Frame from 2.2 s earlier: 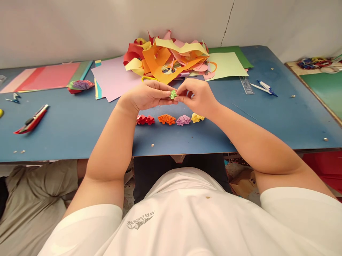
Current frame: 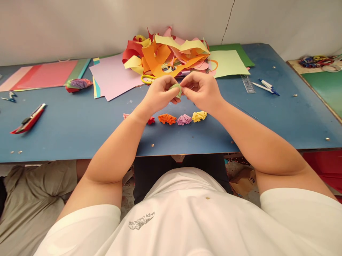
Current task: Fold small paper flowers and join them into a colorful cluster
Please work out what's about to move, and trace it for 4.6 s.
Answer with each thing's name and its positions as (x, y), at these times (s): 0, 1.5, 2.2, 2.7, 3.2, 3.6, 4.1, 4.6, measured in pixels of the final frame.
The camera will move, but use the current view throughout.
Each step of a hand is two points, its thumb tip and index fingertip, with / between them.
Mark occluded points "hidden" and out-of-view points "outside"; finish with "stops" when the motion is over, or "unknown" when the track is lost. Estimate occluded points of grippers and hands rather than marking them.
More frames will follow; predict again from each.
left hand: (182, 92)/(176, 90) (184, 90)/(175, 89) (181, 90)/(175, 90) (182, 90)/(176, 90) (179, 91)/(175, 90) (184, 88)/(172, 89) (183, 84)/(175, 87) (185, 86)/(175, 88)
right hand: (172, 89)/(179, 89) (178, 92)/(179, 93) (176, 85)/(181, 84) (179, 88)/(180, 88) (176, 89)/(178, 87) (175, 89)/(178, 86) (174, 85)/(177, 86) (179, 86)/(176, 85)

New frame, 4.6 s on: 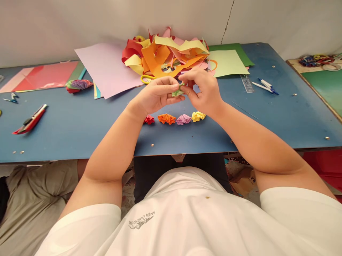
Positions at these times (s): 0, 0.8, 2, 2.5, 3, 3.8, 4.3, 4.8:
left hand: (184, 86)/(175, 88) (184, 85)/(172, 90) (181, 85)/(179, 82) (180, 86)/(180, 88) (184, 86)/(176, 90) (187, 97)/(177, 93) (183, 99)/(177, 88) (179, 99)/(173, 90)
right hand: (178, 86)/(175, 85) (177, 88)/(174, 91) (175, 89)/(176, 82) (175, 96)/(181, 95) (173, 93)/(182, 95) (173, 92)/(177, 91) (180, 89)/(174, 90) (177, 90)/(175, 89)

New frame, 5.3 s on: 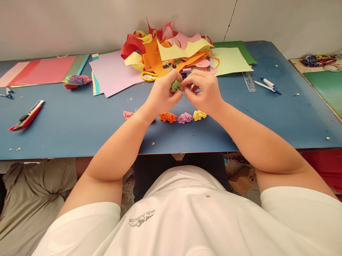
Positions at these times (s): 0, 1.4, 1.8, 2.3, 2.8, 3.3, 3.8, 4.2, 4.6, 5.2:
green folded paper flower cluster: (176, 86) (175, 86) (176, 84) (175, 84) (175, 84) (183, 82) (182, 87) (182, 92) (182, 90) (181, 87)
left hand: (184, 96)/(176, 89) (178, 95)/(174, 88) (184, 91)/(175, 86) (189, 88)/(175, 87) (185, 90)/(175, 87) (186, 83)/(176, 80) (183, 86)/(178, 83) (181, 91)/(179, 88) (180, 89)/(179, 87) (183, 87)/(178, 84)
right hand: (182, 89)/(177, 91) (182, 90)/(177, 91) (176, 84)/(186, 85) (175, 82)/(183, 83) (178, 82)/(179, 84) (185, 80)/(180, 84) (182, 83)/(177, 87) (181, 88)/(181, 90) (181, 87)/(178, 89) (183, 86)/(178, 88)

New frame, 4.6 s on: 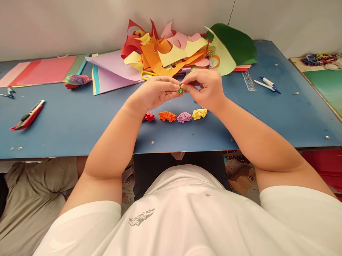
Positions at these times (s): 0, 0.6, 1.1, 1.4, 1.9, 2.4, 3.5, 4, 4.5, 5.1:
green folded paper flower cluster: (181, 90) (180, 86) (181, 86) (181, 85) (179, 85) (169, 73) (167, 71) (179, 86) (179, 89) (181, 91)
small green folded paper petal: hidden hidden hidden hidden hidden (153, 100) (172, 88) hidden hidden hidden
left hand: (179, 88)/(178, 86) (182, 86)/(177, 83) (185, 84)/(177, 86) (186, 84)/(175, 84) (183, 82)/(175, 81) (172, 72)/(165, 70) (169, 71)/(165, 70) (184, 77)/(179, 85) (184, 88)/(181, 88) (185, 93)/(180, 92)
right hand: (180, 86)/(177, 89) (182, 85)/(178, 87) (182, 83)/(176, 88) (178, 85)/(178, 85) (176, 90)/(175, 84) (180, 87)/(174, 83) (177, 92)/(176, 92) (178, 95)/(182, 93) (174, 99)/(182, 90) (183, 93)/(178, 91)

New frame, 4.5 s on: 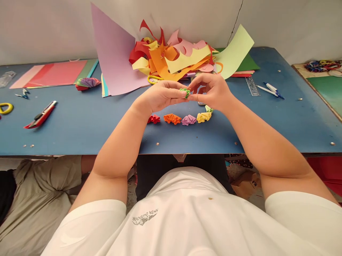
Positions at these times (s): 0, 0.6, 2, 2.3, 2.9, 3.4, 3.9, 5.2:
green folded paper flower cluster: (185, 92) (187, 95) (184, 83) (183, 83) (182, 87) stops
left hand: (190, 92)/(187, 91) (191, 96)/(186, 95) (194, 91)/(188, 79) (191, 91)/(187, 77) (190, 91)/(188, 87) (186, 90)/(183, 84) (189, 88)/(187, 84) (185, 93)/(185, 86)
right hand: (180, 102)/(188, 94) (189, 96)/(184, 95) (186, 85)/(187, 82) (184, 82)/(187, 84) (182, 85)/(186, 86) (189, 92)/(186, 83) (189, 89)/(188, 84) (192, 92)/(189, 78)

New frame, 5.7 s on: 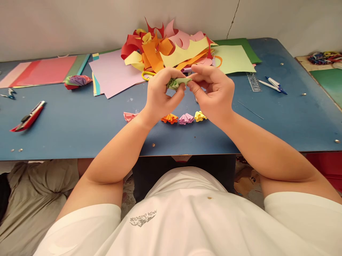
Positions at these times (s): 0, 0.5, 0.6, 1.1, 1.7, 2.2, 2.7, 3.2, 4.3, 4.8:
green folded paper flower cluster: (178, 83) (178, 83) (178, 84) (186, 88) (184, 90) (181, 93) (181, 93) (180, 93) (181, 87) (178, 84)
left hand: (183, 90)/(183, 82) (184, 89)/(183, 83) (185, 90)/(182, 84) (190, 75)/(183, 87) (192, 82)/(186, 86) (186, 83)/(186, 88) (188, 88)/(186, 90) (187, 88)/(185, 89) (185, 87)/(182, 85) (182, 80)/(173, 83)
right hand: (189, 87)/(185, 70) (187, 80)/(185, 75) (188, 82)/(185, 76) (189, 80)/(187, 77) (190, 82)/(182, 85) (187, 88)/(180, 90) (180, 91)/(181, 91) (181, 89)/(181, 94) (184, 88)/(181, 88) (181, 93)/(179, 90)

